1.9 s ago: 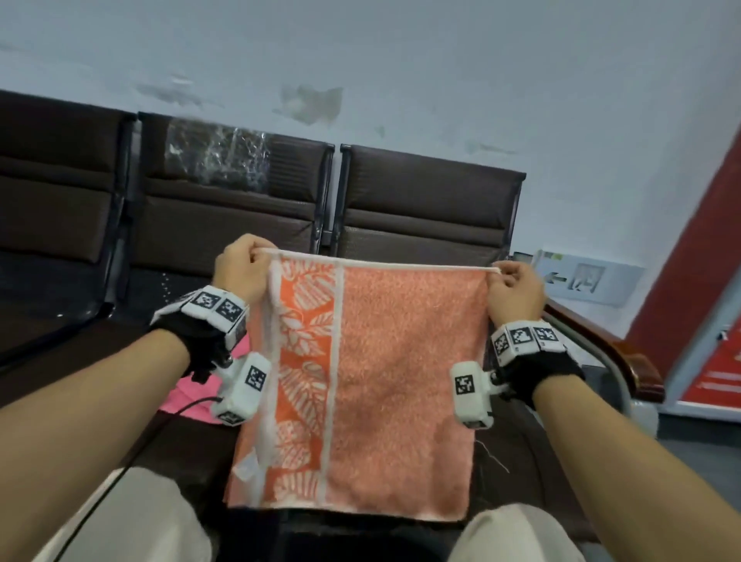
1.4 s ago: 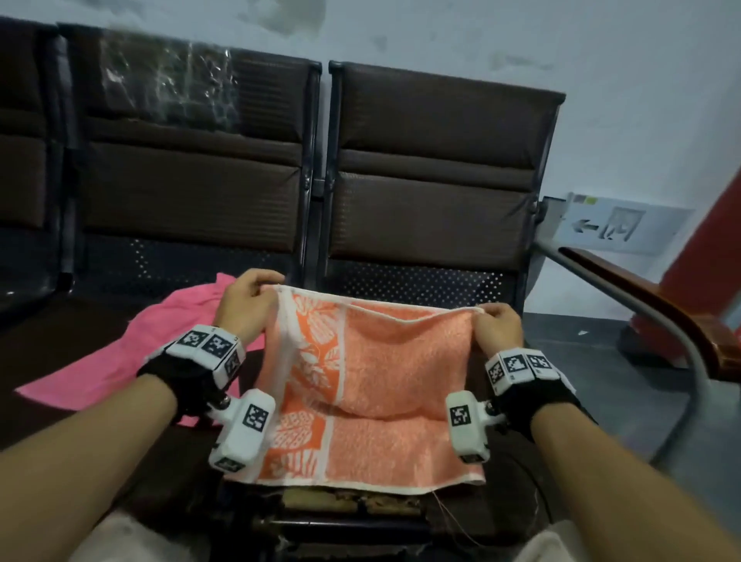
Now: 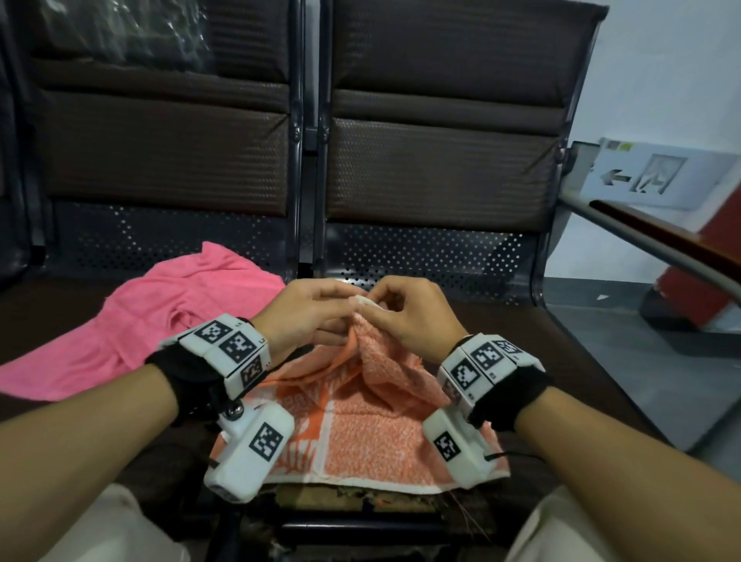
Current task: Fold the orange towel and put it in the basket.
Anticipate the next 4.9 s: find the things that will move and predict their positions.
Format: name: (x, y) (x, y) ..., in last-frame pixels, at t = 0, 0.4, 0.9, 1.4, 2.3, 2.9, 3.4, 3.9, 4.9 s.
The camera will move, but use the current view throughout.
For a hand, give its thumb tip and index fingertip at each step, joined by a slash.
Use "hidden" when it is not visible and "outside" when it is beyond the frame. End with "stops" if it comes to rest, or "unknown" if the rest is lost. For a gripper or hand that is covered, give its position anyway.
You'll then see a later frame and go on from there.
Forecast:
orange patterned towel: (361, 406) (351, 410) (342, 436) (359, 434) (410, 349) (419, 427) (410, 403) (413, 399) (395, 387)
left hand: (359, 302)/(370, 299) (294, 282)/(315, 281) (335, 338)/(336, 293) (325, 247)/(311, 259) (349, 295)/(352, 303) (361, 349)/(367, 342) (361, 353)/(363, 332) (406, 464)/(399, 416) (364, 371)/(359, 366)
right hand: (353, 303)/(365, 310) (379, 351)/(385, 346) (385, 356)/(383, 337) (423, 243)/(436, 248) (493, 330)/(459, 320) (459, 373)/(455, 350) (439, 357)/(438, 330) (433, 470)/(428, 421) (429, 364)/(452, 366)

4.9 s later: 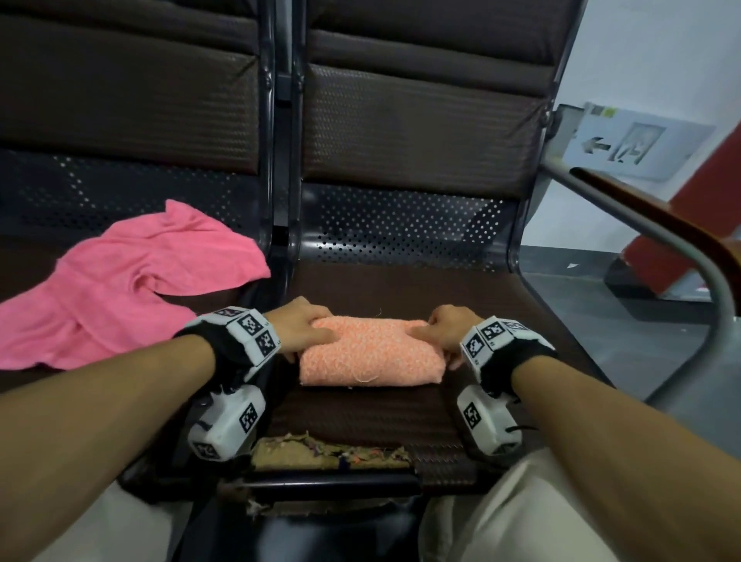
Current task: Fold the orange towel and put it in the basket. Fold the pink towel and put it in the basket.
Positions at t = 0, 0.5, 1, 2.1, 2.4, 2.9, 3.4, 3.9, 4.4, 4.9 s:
orange patterned towel: (372, 351) (374, 342) outside outside outside hidden hidden hidden hidden hidden
pink towel: (127, 284) (127, 284) (127, 284) (127, 284) (127, 284) (127, 284) (127, 284) (124, 268) (276, 328) (274, 354)
left hand: (341, 335)/(336, 331) (370, 354)/(353, 271) (584, 364)/(579, 301) outside outside (267, 303)/(273, 299) (108, 384)/(120, 347) (189, 308)/(192, 286) (234, 209)/(255, 220) (325, 311)/(316, 246)
right hand: (407, 329)/(428, 330) (391, 282)/(410, 285) (740, 213)/outside outside outside (358, 291)/(355, 295) (162, 381)/(166, 348) (195, 286)/(200, 282) (338, 335)/(355, 322) (316, 282)/(315, 280)

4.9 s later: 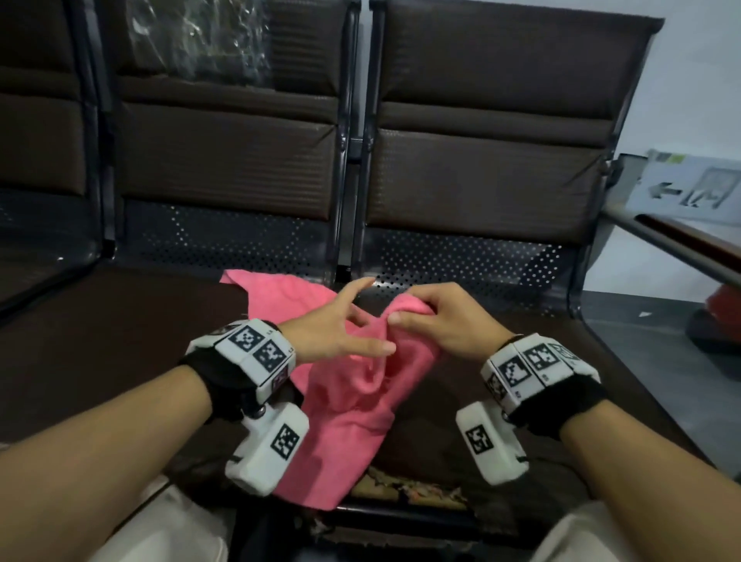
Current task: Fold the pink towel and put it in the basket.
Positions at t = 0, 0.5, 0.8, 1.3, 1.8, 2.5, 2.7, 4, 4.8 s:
pink towel: (345, 382) (333, 334) (315, 341) (299, 336) (379, 390) (380, 386) (397, 351) (398, 355) (399, 384)
left hand: (393, 345)/(385, 287) (318, 214)/(351, 219) (303, 228)/(337, 235) (218, 234)/(240, 244) (346, 317)/(344, 324) (342, 318)/(355, 295) (343, 309)/(347, 283) (344, 238)/(353, 250) (365, 326)/(369, 306)
right hand: (386, 319)/(387, 317) (404, 378)/(405, 375) (356, 363)/(362, 316) (372, 288)/(367, 300) (437, 345)/(456, 329) (460, 322)/(451, 332) (498, 272)/(485, 272) (478, 368)/(489, 364) (511, 439)/(523, 427)

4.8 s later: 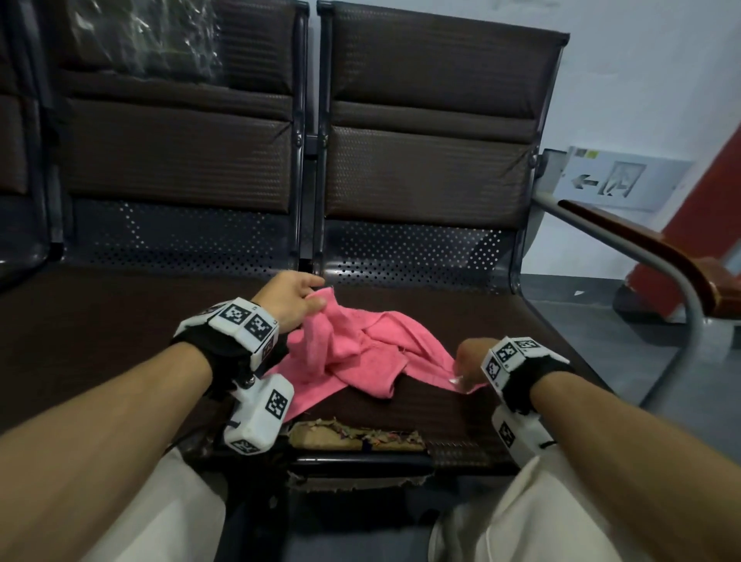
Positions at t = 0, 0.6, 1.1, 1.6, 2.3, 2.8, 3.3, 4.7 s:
pink towel: (359, 350) (345, 336) (341, 343) (345, 346) (326, 337) (305, 362) (310, 358) (350, 339)
left hand: (326, 300)/(329, 283) (303, 231)/(313, 234) (333, 273)/(335, 272) (362, 286)/(352, 286) (273, 253)/(285, 254) (219, 269)/(238, 279) (200, 255)/(204, 263) (247, 233)/(257, 233)
right hand: (459, 391)/(469, 382) (398, 284)/(392, 269) (353, 281)/(347, 286) (354, 276)/(360, 288) (368, 339)/(386, 329) (393, 332)/(398, 330) (411, 332)/(436, 349) (467, 252)/(473, 255)

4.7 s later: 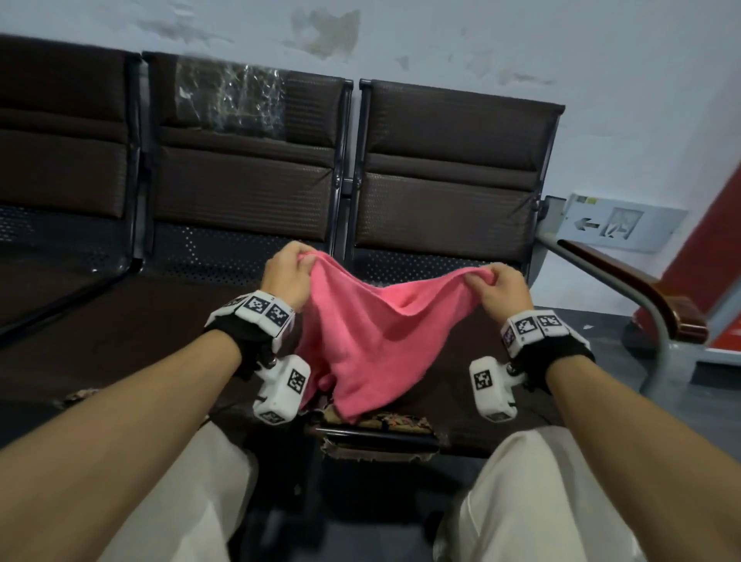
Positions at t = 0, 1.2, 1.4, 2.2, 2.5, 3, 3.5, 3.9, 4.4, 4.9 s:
pink towel: (376, 336) (391, 338) (391, 345) (386, 346) (385, 351) (380, 351) (378, 353) (389, 344) (404, 259) (406, 345)
left hand: (309, 253)/(315, 254) (321, 261)/(326, 260) (351, 266)/(355, 261) (375, 289)/(377, 285) (381, 283)/(389, 292) (360, 276)/(371, 282) (351, 290)/(365, 279) (365, 293)/(364, 292) (362, 162)/(368, 158) (363, 314)/(376, 311)
right hand: (468, 276)/(473, 278) (482, 286)/(478, 291) (453, 292)/(448, 283) (382, 294)/(389, 294) (376, 300)/(389, 300) (390, 334)/(392, 333) (417, 312)/(408, 308) (440, 286)/(431, 282) (465, 173)/(448, 167) (456, 337)/(444, 331)

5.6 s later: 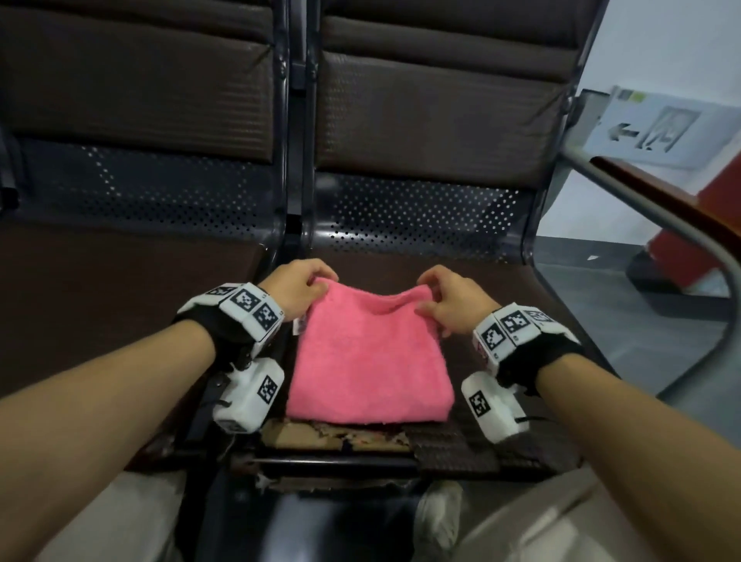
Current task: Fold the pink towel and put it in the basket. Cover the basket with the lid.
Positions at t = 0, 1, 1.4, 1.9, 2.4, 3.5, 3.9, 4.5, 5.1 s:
pink towel: (370, 357) (357, 367) (352, 345) (362, 364) (417, 315) outside outside stops
left hand: (328, 284)/(337, 280) (326, 351)/(325, 357) (310, 328)/(316, 314) (337, 353)/(323, 346) (394, 338)/(397, 310) outside outside (498, 383)/(513, 396) (605, 414)/(604, 423)
right hand: (417, 307)/(417, 286) (381, 368)/(382, 358) (380, 334)/(387, 320) (381, 328)/(398, 329) (454, 254)/(482, 205) outside outside (585, 439)/(583, 445) (610, 489)/(617, 504)

